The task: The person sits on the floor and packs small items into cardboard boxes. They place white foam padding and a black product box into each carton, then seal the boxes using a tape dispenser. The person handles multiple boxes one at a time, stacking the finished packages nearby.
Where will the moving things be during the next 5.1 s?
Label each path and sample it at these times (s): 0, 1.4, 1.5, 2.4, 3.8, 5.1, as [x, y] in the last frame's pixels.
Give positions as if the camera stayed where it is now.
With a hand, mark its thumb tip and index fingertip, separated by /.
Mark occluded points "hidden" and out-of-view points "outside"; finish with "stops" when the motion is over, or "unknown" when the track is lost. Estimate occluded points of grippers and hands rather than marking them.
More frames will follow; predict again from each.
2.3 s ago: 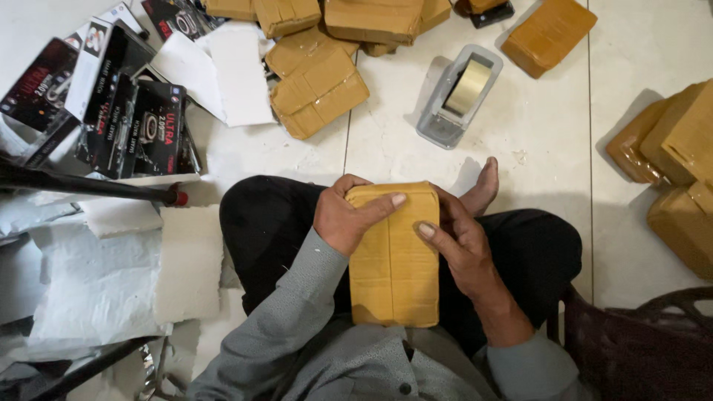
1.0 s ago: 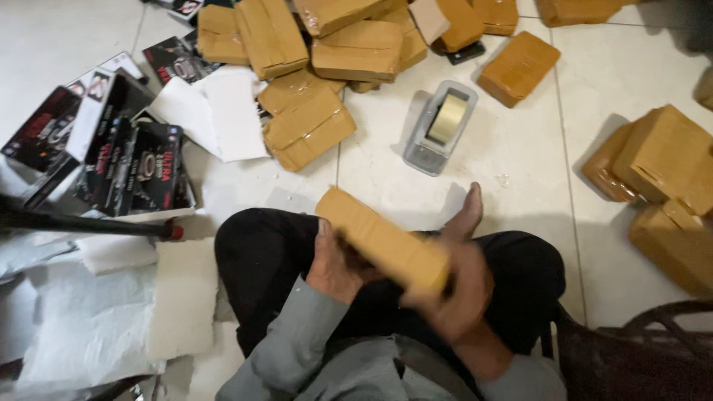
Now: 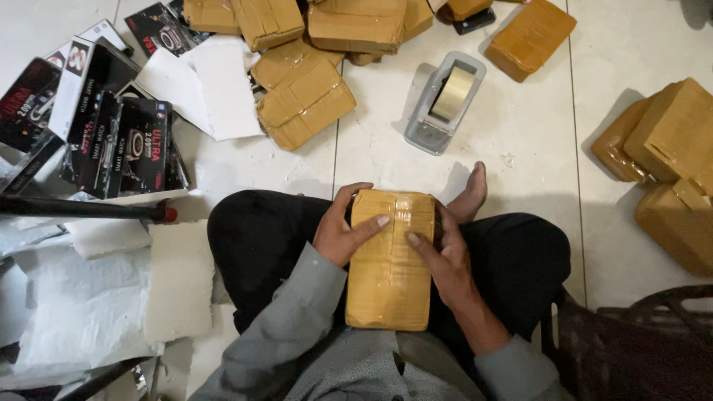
tan taped cardboard box: [390, 260] [348, 185] [348, 185] [348, 185] [348, 185] [343, 194]
left hand: [386, 220]/[372, 186] [401, 141]/[405, 127] [410, 142]/[417, 122] [386, 114]/[415, 123] [328, 113]/[325, 111] [316, 125]/[313, 128]
right hand: [410, 235]/[425, 199] [454, 113]/[449, 125] [444, 108]/[443, 126] [420, 134]/[433, 135] [342, 120]/[347, 103] [335, 134]/[335, 119]

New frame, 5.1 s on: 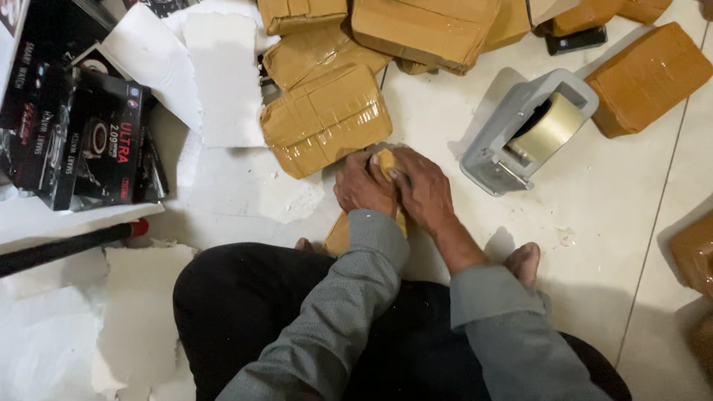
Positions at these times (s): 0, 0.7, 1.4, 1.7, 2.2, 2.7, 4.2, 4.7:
tan taped cardboard box: [370, 203] [411, 195] [445, 281] [426, 284] [419, 283] [461, 297] [455, 305] [437, 388]
left hand: [375, 160]/[369, 160] [395, 163]/[385, 154] [431, 380]/[410, 304] [393, 301]/[395, 281] [378, 257]/[410, 278] outside/[474, 316] [392, 281]/[394, 256] [456, 348]/[445, 288]
right hand: [395, 173]/[398, 152] [449, 214]/[474, 184] [582, 374]/[579, 315] [525, 334]/[510, 304] [503, 307]/[490, 285] [525, 308]/[563, 276] [576, 363]/[567, 292] [483, 362]/[486, 300]

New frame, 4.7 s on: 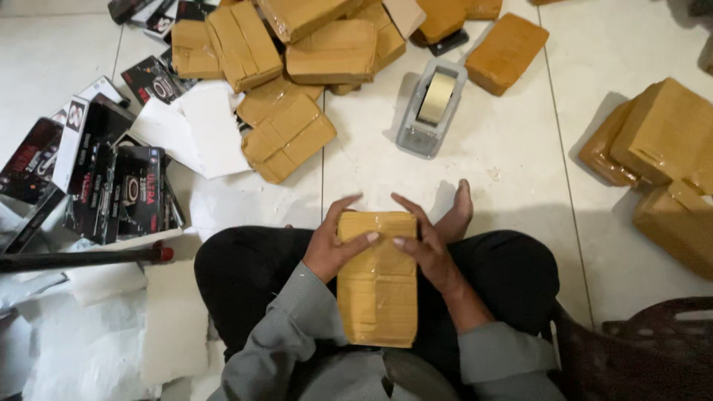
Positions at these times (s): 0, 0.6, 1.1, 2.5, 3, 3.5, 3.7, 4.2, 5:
tan taped cardboard box: [378, 278] [382, 265] [383, 214] [383, 214] [383, 214] [387, 219] [387, 220] [390, 239] [371, 295]
left hand: [374, 234]/[360, 200] [391, 237]/[375, 215] [403, 183]/[406, 163] [415, 144]/[413, 150] [383, 167]/[381, 169] [371, 188]/[368, 189] [369, 186]/[365, 185] [379, 203]/[328, 191] [368, 253]/[351, 247]
right hand: [400, 241]/[395, 204] [441, 158]/[446, 162] [433, 118]/[437, 131] [405, 176]/[406, 183] [399, 174]/[404, 163] [389, 189]/[388, 175] [386, 193]/[385, 177] [395, 204]/[422, 192] [386, 251]/[403, 239]

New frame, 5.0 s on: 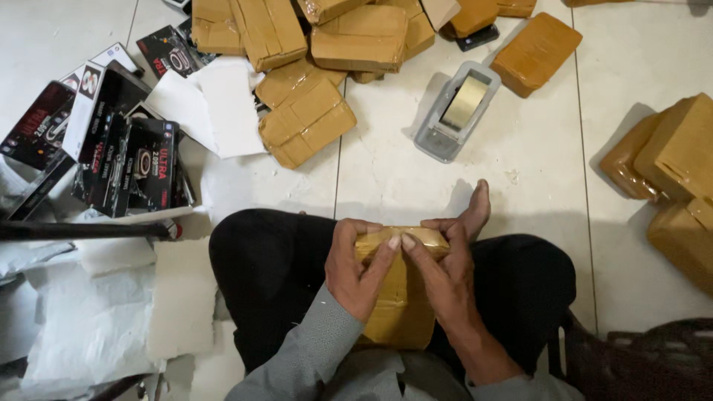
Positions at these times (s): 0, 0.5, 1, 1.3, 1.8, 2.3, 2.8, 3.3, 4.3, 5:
tan taped cardboard box: [400, 284] [404, 302] [415, 316] [429, 320] [377, 273] [384, 281] [386, 249] [395, 245] [387, 238] [399, 263]
left hand: [392, 240]/[374, 232] [361, 252]/[362, 238] [433, 323]/[415, 278] [422, 305]/[417, 264] [381, 247]/[353, 225] [359, 235]/[355, 209] [343, 213]/[343, 208] [338, 213]/[347, 205] [343, 214]/[344, 202] [387, 288]/[362, 241]
right hand: [408, 238]/[425, 226] [458, 250]/[445, 234] [393, 307]/[410, 250] [348, 294]/[390, 258] [398, 304]/[414, 250] [429, 242]/[419, 225] [448, 215]/[475, 185] [349, 222]/[366, 183] [451, 182]/[466, 181] [452, 219]/[451, 197]

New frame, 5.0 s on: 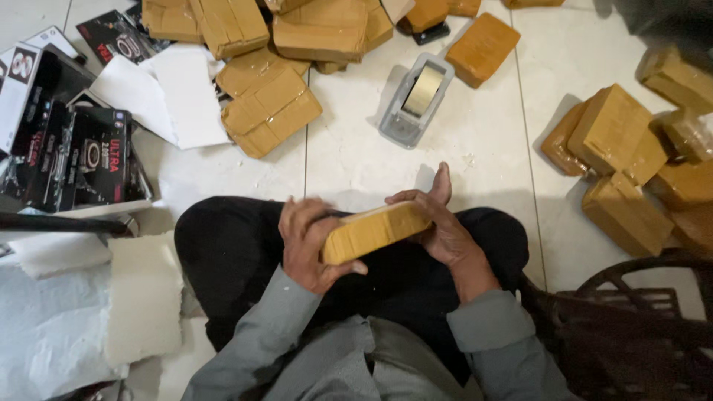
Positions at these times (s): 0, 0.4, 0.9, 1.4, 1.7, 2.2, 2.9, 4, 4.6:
tan taped cardboard box: [377, 231] [375, 221] [367, 222] [357, 234] [358, 236] [374, 249] [362, 267] [341, 231] [494, 105]
left hand: [363, 265]/[338, 220] [354, 249]/[313, 199] [352, 274]/[285, 196] [330, 242]/[322, 218] [307, 234]/[318, 215] [369, 236]/[336, 179] [366, 230]/[349, 196] [265, 193]/[297, 170] [367, 222]/[354, 192]
right hand: [418, 198]/[415, 181] [414, 223]/[413, 191] [419, 211]/[414, 177] [381, 242]/[388, 202] [386, 242]/[392, 194] [435, 193]/[432, 165] [385, 224]/[393, 189] [396, 262]/[348, 270] [522, 156]/[498, 149]

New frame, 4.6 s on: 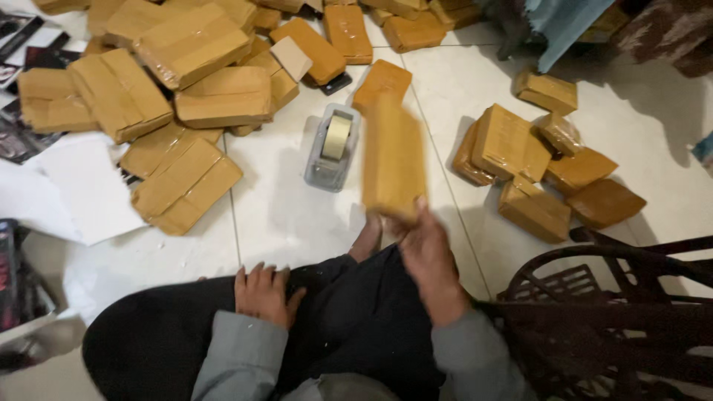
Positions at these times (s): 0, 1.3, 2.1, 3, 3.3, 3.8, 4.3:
tan taped cardboard box: [393, 159] [546, 184] [546, 184] hidden hidden hidden hidden
tan taped cardboard box: [224, 97] [224, 97] [224, 97] [224, 97] [224, 97] [224, 97] [214, 116]
left hand: [302, 289]/[284, 262] [301, 281]/[284, 293] [305, 283]/[294, 293] [261, 238]/[252, 234] [258, 220]/[252, 221] [269, 227]/[256, 227] [271, 229]/[258, 231]
right hand: [423, 200]/[405, 196] [313, 272]/[316, 254] [308, 275]/[308, 255] [303, 267]/[300, 249] [257, 182]/[257, 172] [218, 164]/[218, 157] [225, 139]/[205, 72]

